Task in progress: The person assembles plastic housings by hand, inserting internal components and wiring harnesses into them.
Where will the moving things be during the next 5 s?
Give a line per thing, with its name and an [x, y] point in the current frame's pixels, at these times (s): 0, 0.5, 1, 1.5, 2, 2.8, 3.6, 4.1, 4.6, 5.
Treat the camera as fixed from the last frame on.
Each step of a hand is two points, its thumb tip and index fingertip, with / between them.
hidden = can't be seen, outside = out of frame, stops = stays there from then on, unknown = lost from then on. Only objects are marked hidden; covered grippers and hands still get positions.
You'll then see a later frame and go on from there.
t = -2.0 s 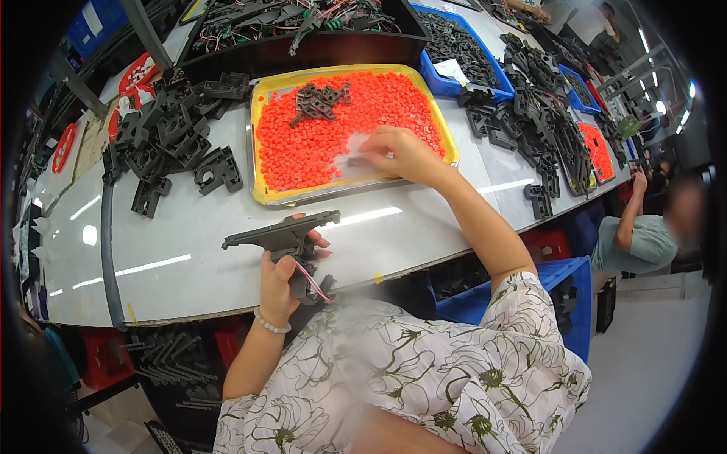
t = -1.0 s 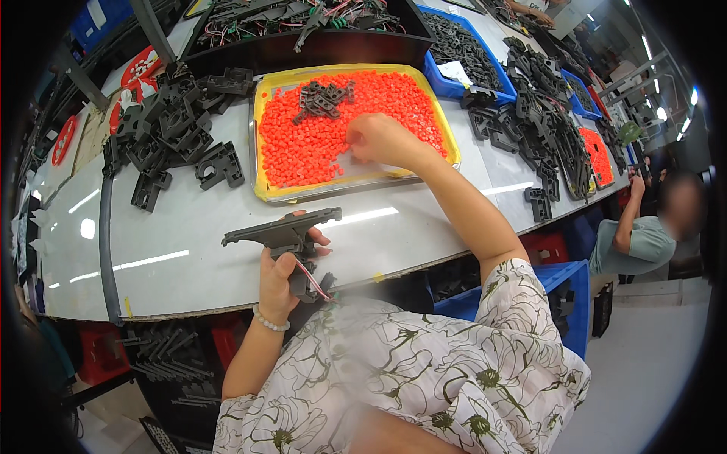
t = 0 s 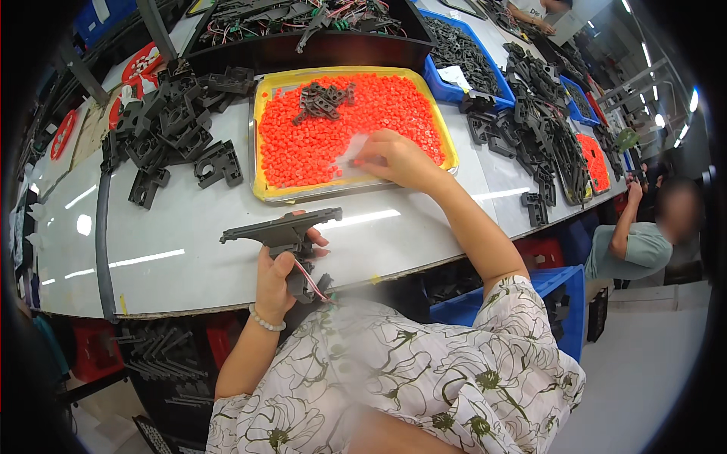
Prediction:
dark gray plastic housing with rail and wires: [291, 243] [287, 240] [297, 237] [297, 244] [264, 249] [278, 255] [263, 258] [253, 257] [257, 270] [247, 261]
small gray insert with orange button: [356, 163] [359, 154] [368, 159] [378, 172] [319, 242] hidden [298, 254] [293, 274] [290, 285] [278, 263]
left hand: [287, 256]/[301, 215] [285, 252]/[298, 210] [305, 240]/[310, 219] [297, 247]/[308, 225] [231, 263]/[264, 191] [284, 283]/[284, 201] [231, 274]/[255, 197] [212, 270]/[269, 211] [226, 269]/[269, 220] [216, 274]/[241, 206]
right hand: [368, 167]/[364, 157] [368, 160]/[360, 152] [380, 165]/[369, 150] [388, 176]/[381, 168] [340, 249]/[329, 239] [332, 267]/[319, 255] [326, 280]/[315, 240] [303, 290]/[289, 317] [322, 319]/[309, 301] [315, 258]/[304, 258]

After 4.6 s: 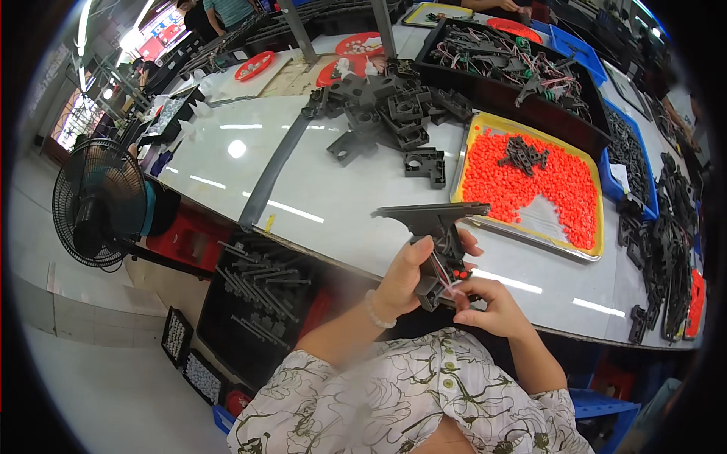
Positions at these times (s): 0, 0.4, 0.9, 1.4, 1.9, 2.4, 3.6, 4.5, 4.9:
dark gray plastic housing with rail and wires: [441, 250] [437, 239] [447, 245] [446, 253] [449, 254] [449, 260] [450, 259] [448, 259] [447, 264]
small gray insert with orange button: [460, 274] [459, 253] [468, 257] [473, 261] hidden hidden hidden hidden hidden
left hand: [426, 233]/[464, 219] [418, 232]/[445, 198] [437, 240]/[454, 202] [465, 261]/[457, 206] [469, 264]/[454, 201] [468, 270]/[452, 205] [473, 272]/[456, 209] [462, 267]/[450, 206] [467, 274]/[450, 211]
right hand: [452, 320]/[449, 302] [478, 268]/[467, 265] [480, 277]/[475, 268] [479, 280]/[497, 256] [472, 281]/[487, 256] [471, 285]/[487, 268] stops

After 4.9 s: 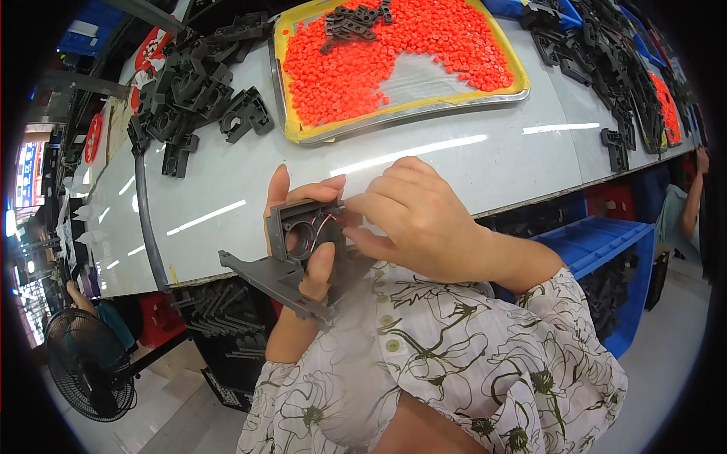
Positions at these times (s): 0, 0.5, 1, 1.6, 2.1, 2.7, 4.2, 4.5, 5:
dark gray plastic housing with rail and wires: [309, 238] [307, 231] [307, 224] [319, 207] [333, 215] [334, 216] [322, 201] [317, 197] [313, 203]
left hand: [332, 245]/[280, 167] [324, 232]/[284, 156] [325, 230]/[293, 146] [306, 229]/[319, 139] [295, 246]/[334, 158] [302, 230]/[344, 167] [316, 182]/[319, 149] [317, 180]/[314, 149] [297, 184]/[302, 148]
right hand: [361, 236]/[362, 209] [371, 199]/[361, 182] [390, 213]/[373, 217] [381, 256]/[349, 250] [346, 230]/[334, 199] [352, 211]/[334, 185] [362, 226]/[356, 215] [351, 222]/[342, 214] [408, 163]/[399, 133]

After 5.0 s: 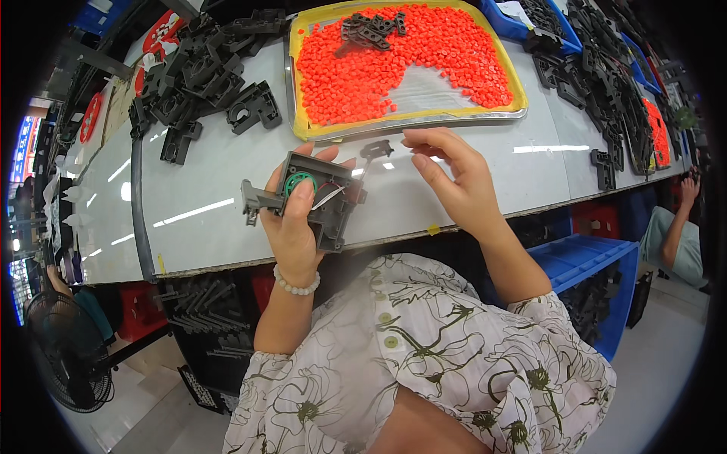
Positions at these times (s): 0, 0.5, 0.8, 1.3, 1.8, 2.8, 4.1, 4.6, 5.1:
dark gray plastic housing with rail and wires: [318, 199] [312, 197] [307, 197] [309, 199] [313, 200] [316, 196] [328, 202] [328, 198] [338, 194]
left hand: [305, 178]/[311, 144] [297, 177]/[301, 144] [297, 178]/[289, 144] [302, 185]/[288, 150] [309, 192]/[294, 152] [314, 183]/[297, 152] [327, 191]/[310, 157] [324, 180]/[314, 150] [344, 182]/[330, 148]
right hand: [412, 167]/[405, 138] [398, 171]/[386, 140] [390, 212]/[386, 193] [365, 209]/[357, 195] [357, 220]/[357, 215] [353, 204]/[351, 208] [372, 204]/[370, 176] [381, 196]/[371, 184] [375, 195]/[373, 192]

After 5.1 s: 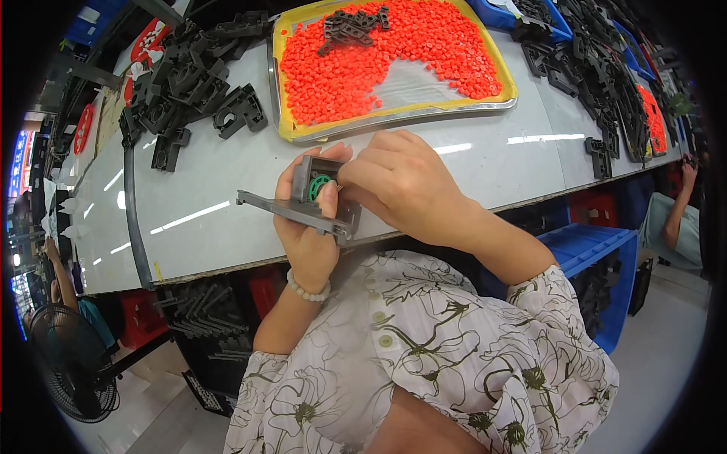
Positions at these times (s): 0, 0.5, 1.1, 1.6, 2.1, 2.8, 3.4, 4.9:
dark gray plastic housing with rail and wires: [325, 195] [326, 193] [321, 191] [328, 185] [330, 186] [334, 189] [330, 196] [349, 203]
gray L-shaped cover plate: hidden hidden [547, 60] [539, 58] [552, 104] [534, 131] [522, 130] [523, 150]
left hand: [330, 183]/[314, 150] [331, 179]/[318, 148] [308, 169]/[315, 146] [312, 165]/[322, 142] [318, 167]/[325, 144] [312, 169]/[326, 140] [314, 175]/[326, 147] [293, 167]/[361, 147]
right hand: [362, 195]/[360, 192] [363, 200]/[355, 186] [484, 128]/[484, 117] [529, 70]/[539, 63] [582, 113]/[570, 109] [538, 139]/[551, 114] [525, 148]/[529, 108] [357, 190]/[343, 160]

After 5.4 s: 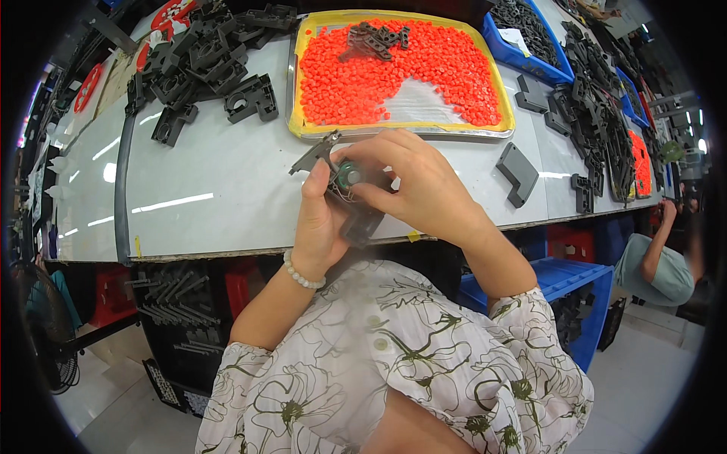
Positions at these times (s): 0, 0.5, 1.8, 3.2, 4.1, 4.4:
dark gray plastic housing with rail and wires: [352, 200] [353, 203] [360, 214] [355, 211] stops
left hand: [312, 154]/[363, 152] [310, 154]/[364, 146] [319, 162]/[377, 164] [321, 168]/[368, 160] [298, 161]/[371, 163] [316, 167]/[365, 160]
right hand: [363, 189]/[354, 159] [373, 195]/[358, 172] [375, 176]/[364, 176] [368, 194]/[361, 179] [369, 194]/[363, 179] [370, 190]/[357, 169]

